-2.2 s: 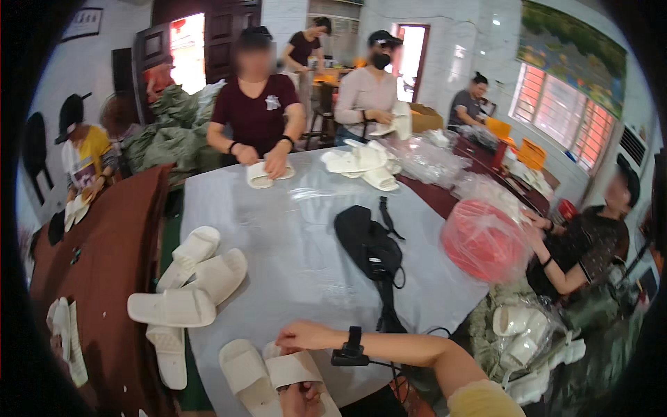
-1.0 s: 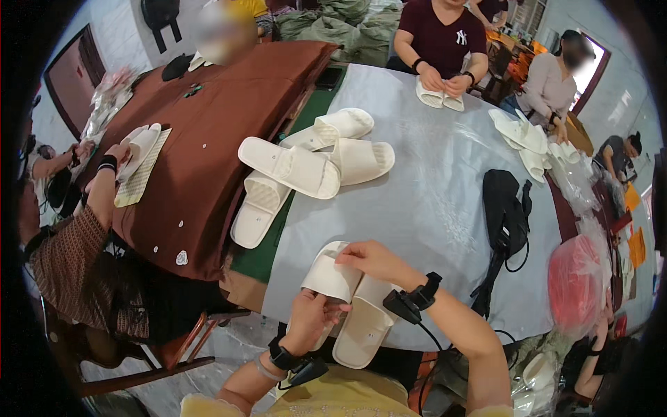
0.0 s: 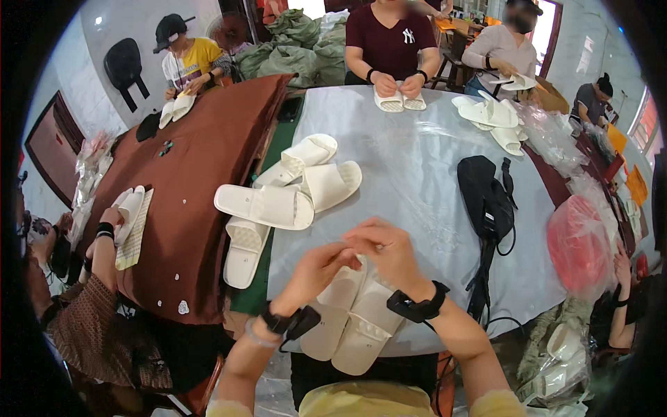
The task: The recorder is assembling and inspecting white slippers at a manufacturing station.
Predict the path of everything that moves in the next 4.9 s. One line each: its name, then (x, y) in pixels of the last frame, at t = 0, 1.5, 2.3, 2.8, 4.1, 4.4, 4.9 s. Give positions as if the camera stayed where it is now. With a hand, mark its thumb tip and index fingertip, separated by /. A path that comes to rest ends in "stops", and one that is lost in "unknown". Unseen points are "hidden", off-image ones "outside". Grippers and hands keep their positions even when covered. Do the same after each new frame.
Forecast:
left hand: (351, 260)/(354, 251) (366, 267)/(357, 226) (360, 238)/(363, 235) (365, 244)/(366, 242) (362, 246)/(360, 247) (366, 256)/(365, 251) (361, 246)/(362, 241)
right hand: (356, 241)/(351, 232) (368, 249)/(365, 248) (375, 257)/(365, 251) (375, 254)/(374, 255) (371, 263)/(367, 254) (372, 257)/(371, 252) (374, 251)/(370, 251)

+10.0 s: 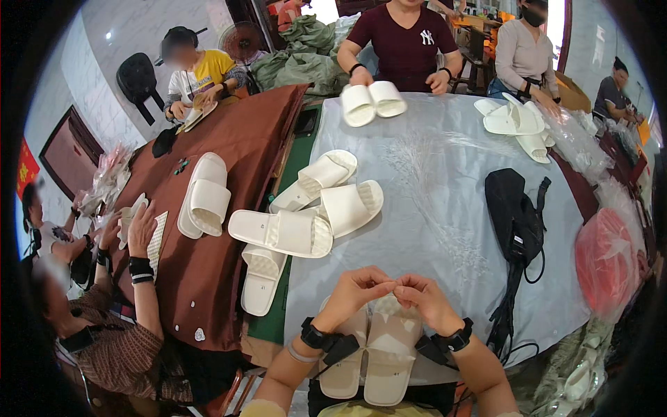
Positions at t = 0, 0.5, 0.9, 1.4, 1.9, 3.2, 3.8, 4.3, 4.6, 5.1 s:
left hand: (389, 287)/(392, 286) (392, 291)/(397, 283) (385, 283)/(387, 276) (381, 283)/(377, 282) (380, 282)/(380, 280) (387, 279)/(387, 279) (380, 280)/(379, 282) (372, 273)/(371, 279) (371, 272)/(367, 280) (374, 275)/(368, 289)
right hand: (399, 289)/(393, 292) (397, 290)/(391, 292) (397, 289)/(392, 290) (389, 284)/(383, 286) (389, 284)/(384, 287) (398, 288)/(393, 289) (388, 285)/(383, 288) (383, 285)/(380, 288) stops

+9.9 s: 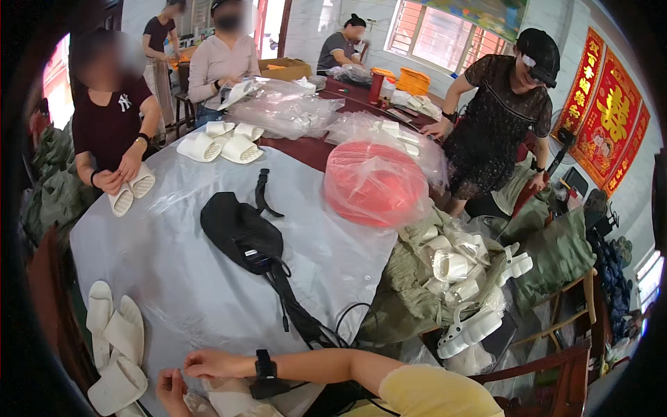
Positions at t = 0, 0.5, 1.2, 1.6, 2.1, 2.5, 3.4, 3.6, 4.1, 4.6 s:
white slide slipper: (200, 408) (200, 408) (200, 408) (200, 408) (200, 408) (200, 408) (200, 408) (200, 408) (200, 391) (261, 195)
white slide slipper: (235, 400) (235, 400) (235, 400) (235, 400) (235, 400) (235, 400) (235, 400) (235, 400) (243, 358) (266, 171)
left hand: (177, 374)/(183, 375) (176, 375)/(182, 379) (177, 375)/(183, 378) (177, 375)/(183, 378) (176, 376)/(182, 382) (180, 376)/(186, 381) (168, 377)/(170, 379) (167, 385)/(168, 386) outside outside
right hand: (188, 372)/(193, 375) (187, 373)/(192, 376) (188, 374)/(192, 376) (188, 372)/(192, 375) (186, 374)/(191, 377) (188, 372)/(192, 375) (190, 378)/(191, 384) (191, 384)/(192, 390) (178, 296)/(170, 298) (375, 185)/(344, 174)

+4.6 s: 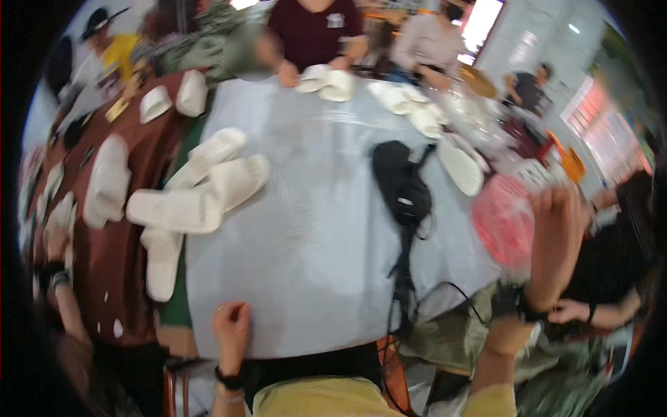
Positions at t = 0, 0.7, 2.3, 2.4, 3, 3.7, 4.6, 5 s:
white slide slipper: (174, 211) (174, 211) (179, 213) (182, 212) (287, 370) (317, 338) (312, 314) (309, 322)
white slide slipper: (162, 262) (162, 262) hidden hidden (198, 306) (232, 316) (252, 308) (257, 312)
left hand: (249, 306)/(246, 307) (269, 306)/(265, 306) (193, 248)/(175, 218) (189, 241)/(172, 210) (225, 340)/(214, 331) (260, 334)/(251, 325) (292, 347)/(269, 313) (299, 345)/(276, 314)
right hand: (572, 206)/(559, 190) outside (352, 352)/(350, 340) (351, 352)/(350, 341) (330, 353)/(323, 336) (355, 336)/(340, 317) (325, 320)/(331, 286) (306, 327)/(299, 288)

